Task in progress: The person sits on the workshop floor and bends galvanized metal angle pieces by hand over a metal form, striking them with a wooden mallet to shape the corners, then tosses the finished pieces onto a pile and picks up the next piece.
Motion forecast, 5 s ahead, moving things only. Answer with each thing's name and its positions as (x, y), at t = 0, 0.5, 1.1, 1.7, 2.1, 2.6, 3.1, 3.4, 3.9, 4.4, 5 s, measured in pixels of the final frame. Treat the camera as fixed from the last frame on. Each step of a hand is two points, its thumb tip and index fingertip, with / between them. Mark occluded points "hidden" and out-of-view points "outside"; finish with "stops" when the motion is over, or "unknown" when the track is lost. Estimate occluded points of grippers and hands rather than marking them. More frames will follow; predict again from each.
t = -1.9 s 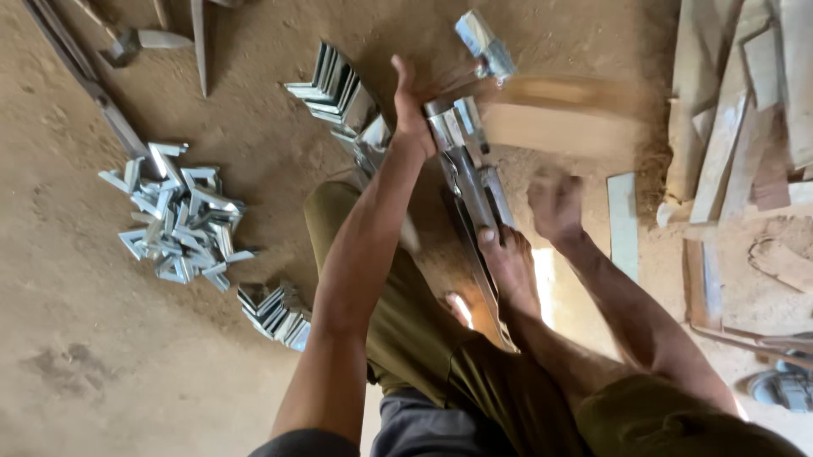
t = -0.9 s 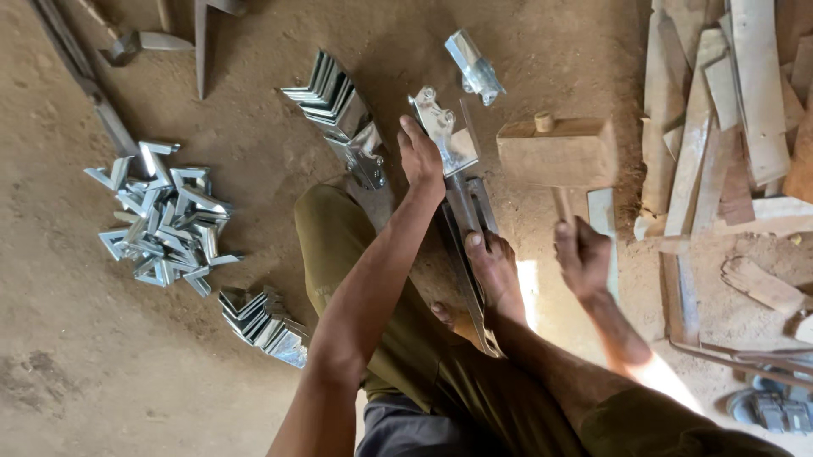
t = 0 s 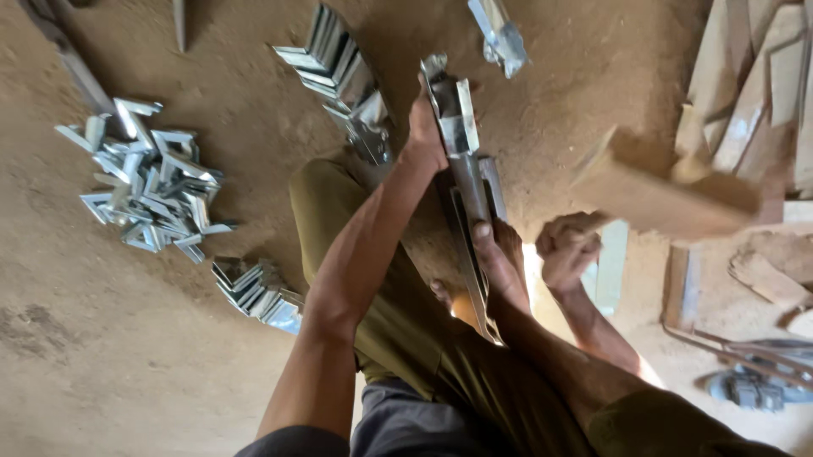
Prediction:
wooden mallet: (661, 188) (562, 112) (627, 254) (571, 153) (609, 129) (607, 182) (528, 131) (554, 179) (579, 5) (599, 111) (683, 202)
galvanized metal corner piece: (450, 109) (448, 110) (450, 114) (449, 116) (448, 117) (452, 117) (451, 115) outside (682, 8) stops
galvanized metal corner piece: (499, 36) (499, 36) (499, 36) (499, 36) (499, 36) (499, 36) (499, 36) (499, 36) outside outside outside
galvanized metal corner piece: hidden hidden hidden hidden hidden hidden hidden hidden (352, 118) (471, 153) (462, 141)
left hand: (419, 72)/(479, 86) (415, 94)/(468, 98) (413, 88)/(446, 108) (420, 96)/(450, 110) (405, 83)/(474, 96) (423, 87)/(474, 117) (409, 66)/(465, 90) outside (381, 127)/(308, 89) (451, 82)/(439, 90) (391, 57)/(441, 82)
right hand: (565, 219)/(552, 234) (550, 192)/(541, 211) (569, 256)/(556, 259) (563, 222)/(556, 241) (597, 221)/(579, 239) (505, 217)/(503, 223) (536, 209)/(535, 222) (554, 248)/(559, 262) (570, 113)/(575, 133) (597, 209)/(584, 227) (589, 197)/(577, 190)

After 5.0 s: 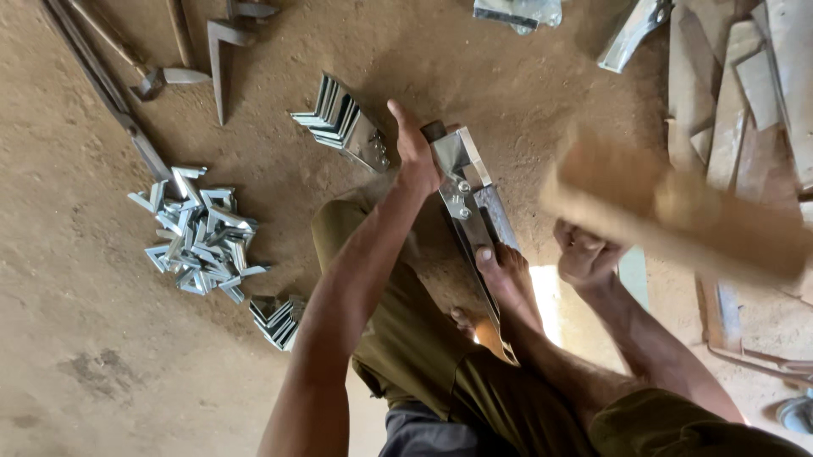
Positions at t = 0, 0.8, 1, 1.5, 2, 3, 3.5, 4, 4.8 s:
wooden mallet: (673, 209) (494, 128) (636, 121) (589, 168) (562, 167) (636, 202) (547, 132) (682, 246) (516, 181)
galvanized metal corner piece: (460, 171) (454, 164) (458, 153) (435, 122) (456, 143) (445, 144) stops
left hand: (388, 106)/(438, 121) (406, 82)/(482, 97) (399, 80)/(486, 87) (443, 143)/(440, 98) (406, 125)/(419, 129) (412, 117)/(469, 125) (411, 128)/(463, 128) (401, 123)/(468, 124) (414, 128)/(440, 134)
right hand: (580, 212)/(571, 207) (566, 181)/(548, 198) (551, 191)/(542, 210) (585, 240)/(573, 268) (574, 240)/(572, 263) (576, 233)/(559, 246) (555, 211)/(551, 238) (592, 296)/(575, 302) (541, 248)/(544, 265)

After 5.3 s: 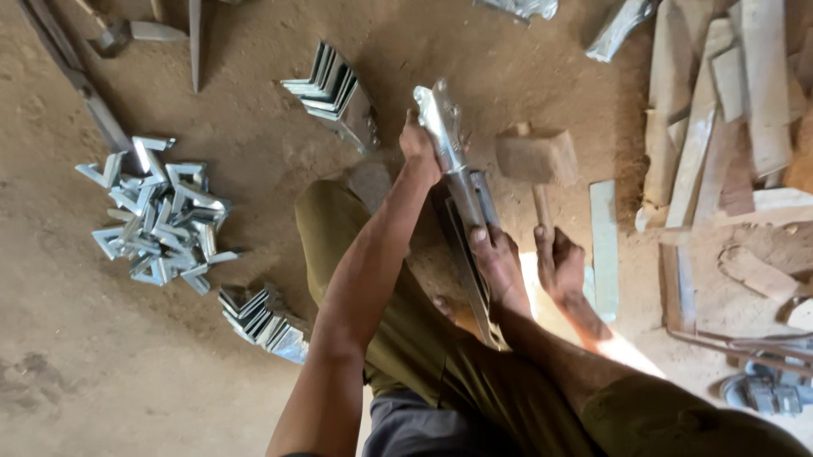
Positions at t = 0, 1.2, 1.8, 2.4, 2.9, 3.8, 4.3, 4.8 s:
wooden mallet: (536, 161) (487, 135) (533, 188) (538, 131) (508, 149) (588, 92) (555, 91) (585, 161)
galvanized metal corner piece: hidden hidden hidden (347, 131) (354, 136) (457, 160) (449, 157) (445, 148)
left hand: (409, 109)/(438, 114) (406, 96)/(458, 101) (373, 74)/(275, 58) (362, 137)/(289, 110) (376, 149)/(311, 118) (471, 124)/(428, 115) (377, 85)/(417, 108) (389, 67)/(460, 84)
right hand: (540, 226)/(543, 249) (517, 212)/(517, 230) (475, 234)/(486, 236) (549, 216)/(551, 228) (528, 228)/(534, 239) (596, 189)/(573, 191) (569, 181)/(552, 197) (562, 173)/(548, 186)

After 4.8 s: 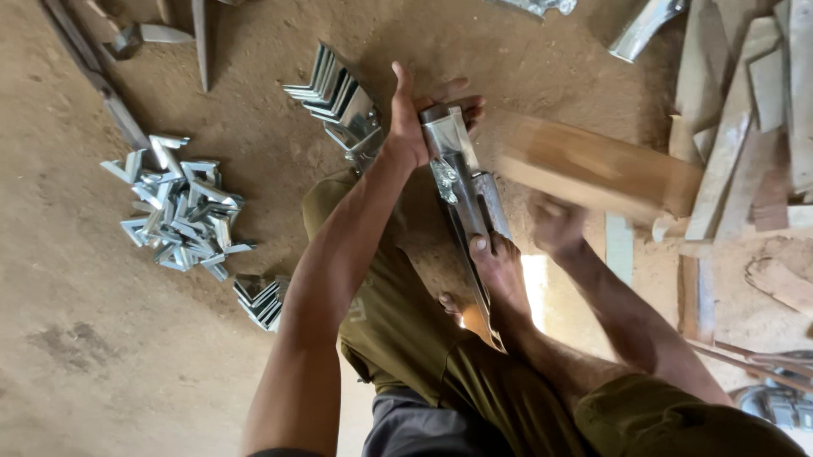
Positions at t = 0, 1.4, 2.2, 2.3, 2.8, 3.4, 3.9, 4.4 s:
wooden mallet: (594, 170) (607, 167) (668, 196) (545, 188) (615, 150) (627, 157) (748, 190) (542, 158)
galvanized metal corner piece: (450, 150) (444, 142) (447, 129) (445, 129) (444, 127) (449, 129) (443, 124) (448, 122)
left hand: (391, 66)/(467, 82) (421, 110)/(378, 80) (397, 107)/(433, 128) (403, 107)/(441, 119) (411, 91)/(471, 109) (397, 107)/(464, 112) (421, 104)/(448, 114) (419, 101)/(449, 109)
right hand: (568, 183)/(554, 194) (582, 232)/(572, 257) (595, 244)/(577, 260) (556, 239)/(541, 239) (565, 213)/(546, 230) (584, 248)/(576, 262) (486, 245)/(485, 241) (544, 230)/(549, 248)

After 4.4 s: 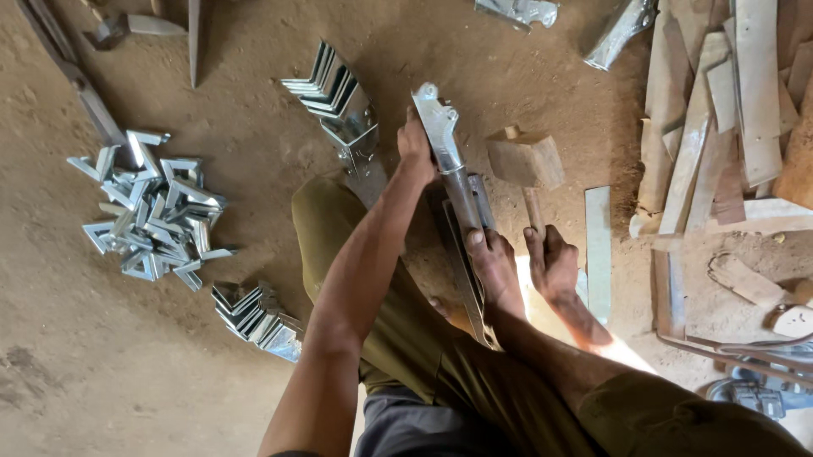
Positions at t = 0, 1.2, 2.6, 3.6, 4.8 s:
wooden mallet: (526, 163) (533, 156) (546, 111) (612, 98) (674, 212)
galvanized metal corner piece: (438, 127) (436, 27) hidden hidden hidden
galvanized metal corner piece: hidden hidden (447, 159) (452, 140) (440, 128)
left hand: (412, 106)/(439, 115) outside/(447, 32) (382, 86)/(412, 114) (401, 53)/(487, 72) (393, 110)/(392, 123)
right hand: (530, 230)/(534, 249) (526, 216)/(527, 241) (552, 186)/(541, 200) (551, 171)/(532, 190) (553, 226)/(536, 232)

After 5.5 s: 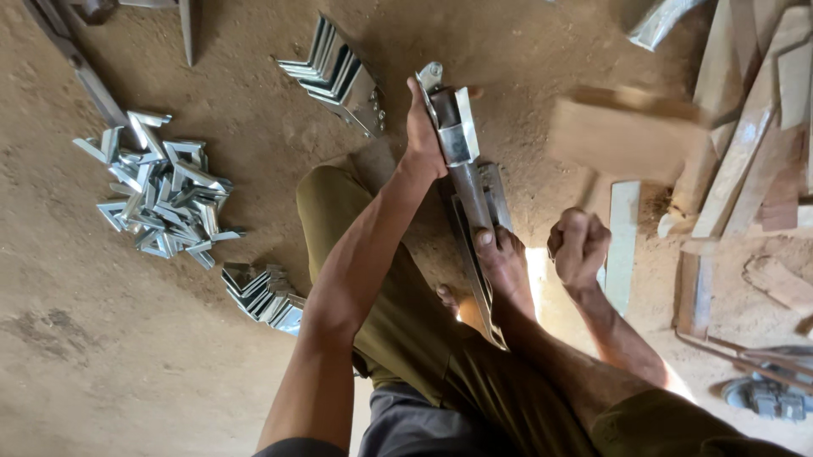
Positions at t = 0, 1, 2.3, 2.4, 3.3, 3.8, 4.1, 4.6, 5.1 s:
wooden mallet: (625, 137) (688, 180) (794, 311) (752, 331) (552, 174) (563, 163) (592, 100) (625, 128) (502, 91)
galvanized metal corner piece: (448, 117) (450, 124) (449, 117) (450, 116) outside stops
galvanized metal corner piece: hidden hidden hidden hidden hidden (349, 120) (470, 157) (455, 151) (451, 139)
left hand: (408, 76)/(474, 91) (399, 85)/(478, 97) (410, 82)/(475, 105) (410, 80)/(471, 110) (437, 21)/outside (362, 133)/(281, 92) (473, 102)/(451, 95) (387, 60)/(431, 84) (400, 41)/(476, 64)
right hand: (573, 221)/(556, 235) (591, 259)/(582, 267) (632, 267)/(591, 269) (492, 218)/(488, 237) (557, 238)/(556, 265) (560, 237)/(557, 248) (533, 214)/(527, 219) (573, 184)/(564, 203) (544, 176)/(531, 162)

